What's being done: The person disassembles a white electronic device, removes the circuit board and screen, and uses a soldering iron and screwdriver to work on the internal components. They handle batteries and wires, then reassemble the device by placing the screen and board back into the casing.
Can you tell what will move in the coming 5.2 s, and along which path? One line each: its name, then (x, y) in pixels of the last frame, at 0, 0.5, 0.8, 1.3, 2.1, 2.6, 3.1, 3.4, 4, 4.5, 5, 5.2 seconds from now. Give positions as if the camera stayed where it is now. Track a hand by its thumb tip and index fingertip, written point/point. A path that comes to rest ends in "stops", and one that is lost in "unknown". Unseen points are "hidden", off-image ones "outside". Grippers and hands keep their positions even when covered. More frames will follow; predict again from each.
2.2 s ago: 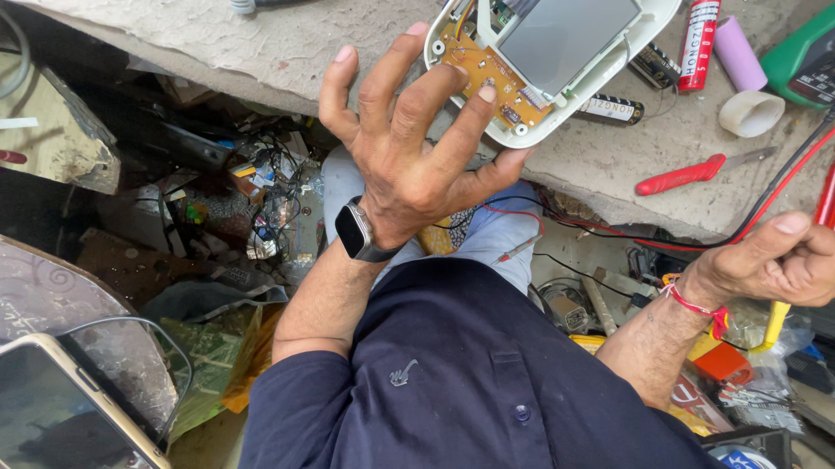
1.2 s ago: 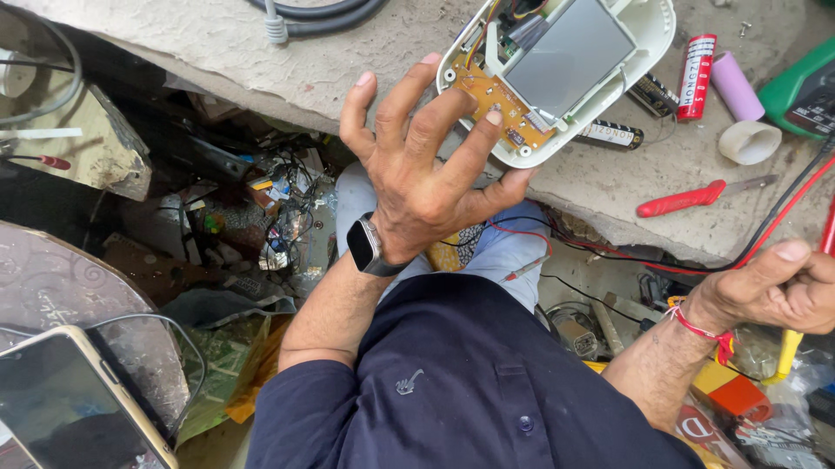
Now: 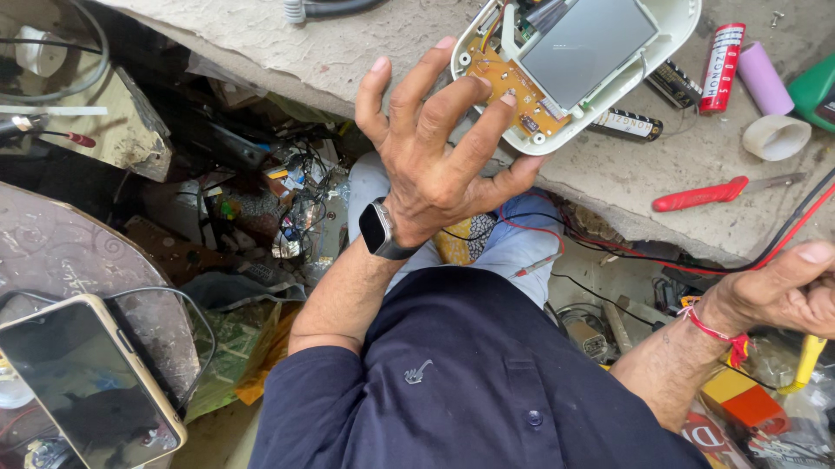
white electronic device casing: (574, 52) (577, 53) (580, 55) (577, 62) (552, 129) (574, 134) (599, 139) (610, 141) stops
red-handled knife: (719, 193) (719, 193) (719, 193) (719, 193) (719, 193) (694, 195) (634, 308) (622, 283) (590, 270) (576, 270) (574, 268) (570, 263)
left hand: (529, 148)/(507, 102) (526, 148)/(504, 101) (528, 150)/(509, 102) (530, 152)/(510, 102) (505, 154)/(497, 130) unknown
right hand: (824, 248)/(790, 285) (827, 248)/(792, 286) (828, 255)/(792, 282) (818, 257)/(799, 263) (737, 233)/(756, 216) (730, 227)/(722, 207) (614, 317)/(690, 348) (604, 277)/(662, 312) (571, 259)/(625, 289) (551, 259)/(609, 296) (549, 254)/(604, 291) (549, 245)/(600, 280)

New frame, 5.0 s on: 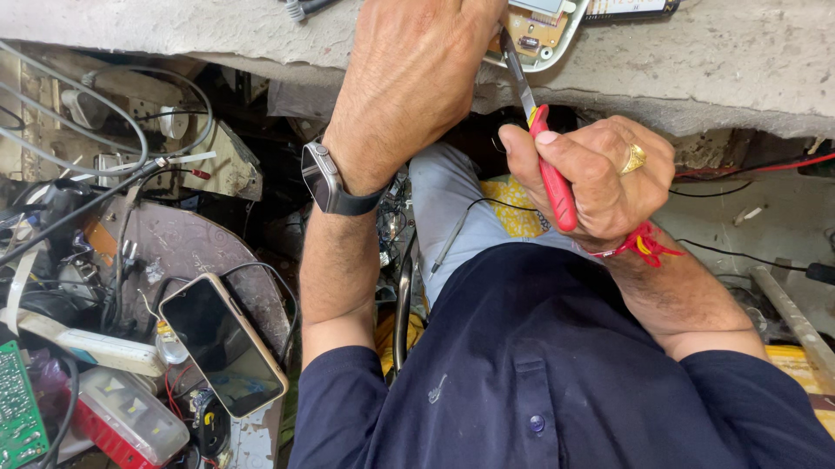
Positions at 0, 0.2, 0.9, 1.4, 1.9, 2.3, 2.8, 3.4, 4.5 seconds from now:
white electronic device casing: (535, 13) (537, 11) (536, 5) (532, 2) outside outside outside outside outside
red-handled knife: (547, 149) (546, 147) (543, 145) (536, 146) (537, 144) (536, 144) (537, 141) (588, 138) outside
left hand: (462, 39)/(481, 12) (463, 38)/(480, 12) (465, 31)/(478, 5) (460, 39)/(475, 9) (463, 37)/(476, 11) (462, 36)/(472, 13) (459, 35)/(468, 15) (462, 26)/(458, 4) (425, 90)/(342, 9)
right hand: (500, 133)/(546, 143) (503, 127)/(546, 135) (507, 133)/(541, 135) (498, 124)/(534, 137) (499, 124)/(536, 137) (495, 123)/(535, 136) (498, 118)/(537, 135) (541, 128)/(593, 126) outside

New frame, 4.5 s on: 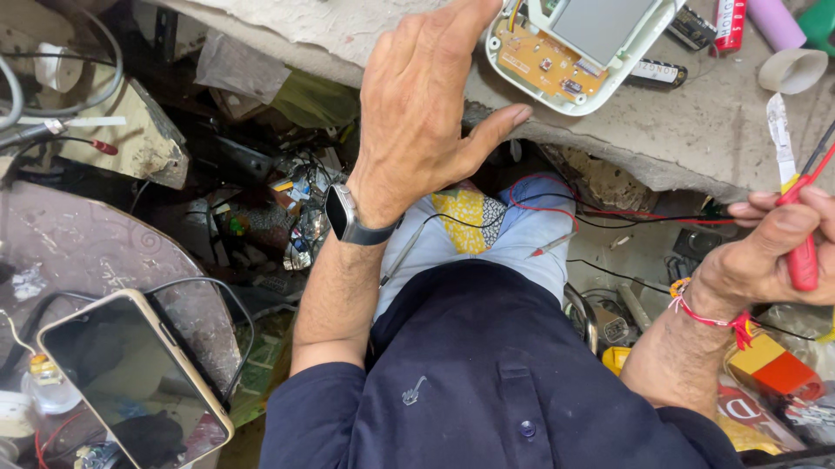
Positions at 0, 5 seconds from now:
left hand: (507, 116)/(480, 10) (577, 95)/(541, 60)

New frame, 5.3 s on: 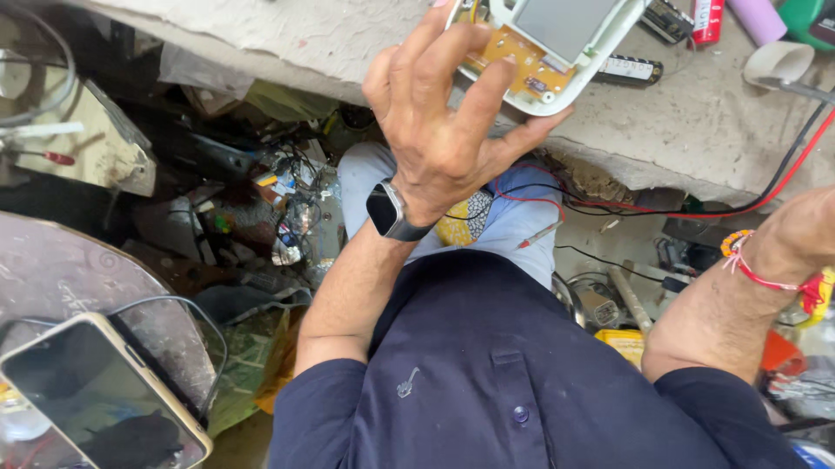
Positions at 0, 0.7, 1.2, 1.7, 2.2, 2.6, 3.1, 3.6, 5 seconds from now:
white electronic device casing: (555, 29) (576, 11) outside outside (594, 5) (591, 9) (585, 13) (584, 6) (617, 28)
red-handled knife: hidden (790, 105) (777, 121) (778, 118) (788, 127) (775, 83) hidden hidden hidden
left hand: (553, 100)/(504, 60) (577, 98)/(531, 59) (576, 104)/(535, 64) (577, 110)/(530, 67) (606, 119)/(561, 85) (593, 123)/(555, 88) (591, 128)/(550, 95) (577, 132)/(550, 97) (531, 40)/(551, 17)

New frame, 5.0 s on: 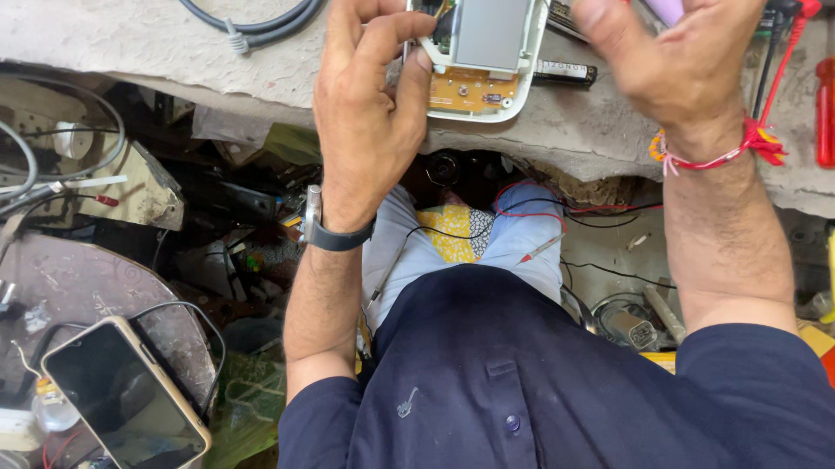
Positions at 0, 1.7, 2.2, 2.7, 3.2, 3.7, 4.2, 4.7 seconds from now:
white electronic device casing: (480, 36) (448, 34) stops
yellow soldering iron: hidden hidden (793, 196) (787, 185) (774, 175) (811, 284) (828, 332) hidden
black and white cylindrical battery: (564, 72) (556, 98) (558, 96) (559, 100) (557, 102) (538, 111) stops
left hand: (418, 54)/(420, 34) (539, 116)/(577, 82) (523, 123)/(574, 79) (528, 121)/(576, 84) (530, 120)/(575, 86) (563, 139)/(575, 98) (555, 141)/(554, 52) (593, 147)/(609, 70)

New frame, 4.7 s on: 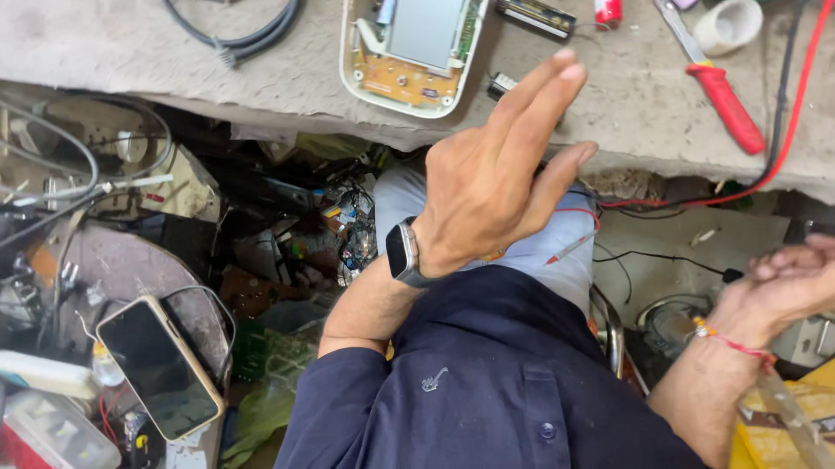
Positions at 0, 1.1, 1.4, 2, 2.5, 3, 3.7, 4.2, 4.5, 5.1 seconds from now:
white electronic device casing: (415, 36) (410, 26) (421, 22) (429, 14) (439, 7) (432, 11) (424, 14) (420, 6) outside (391, 12)
grey LCD screen: hidden (414, 7) (425, 3) outside outside outside outside outside outside outside
left hand: (573, 140)/(564, 55) (342, 54)/outside (357, 31)/(347, 4) (366, 29)/outside (403, 45)/outside (363, 44)/outside (348, 37)/(345, 0) (365, 21)/outside (362, 17)/outside (367, 29)/(340, 7)
right hand: outside/(813, 246) (479, 62)/outside (478, 59)/outside (466, 64)/outside (473, 56)/outside (478, 54)/outside (472, 50)/outside (454, 52)/outside (451, 52)/outside (485, 12)/outside

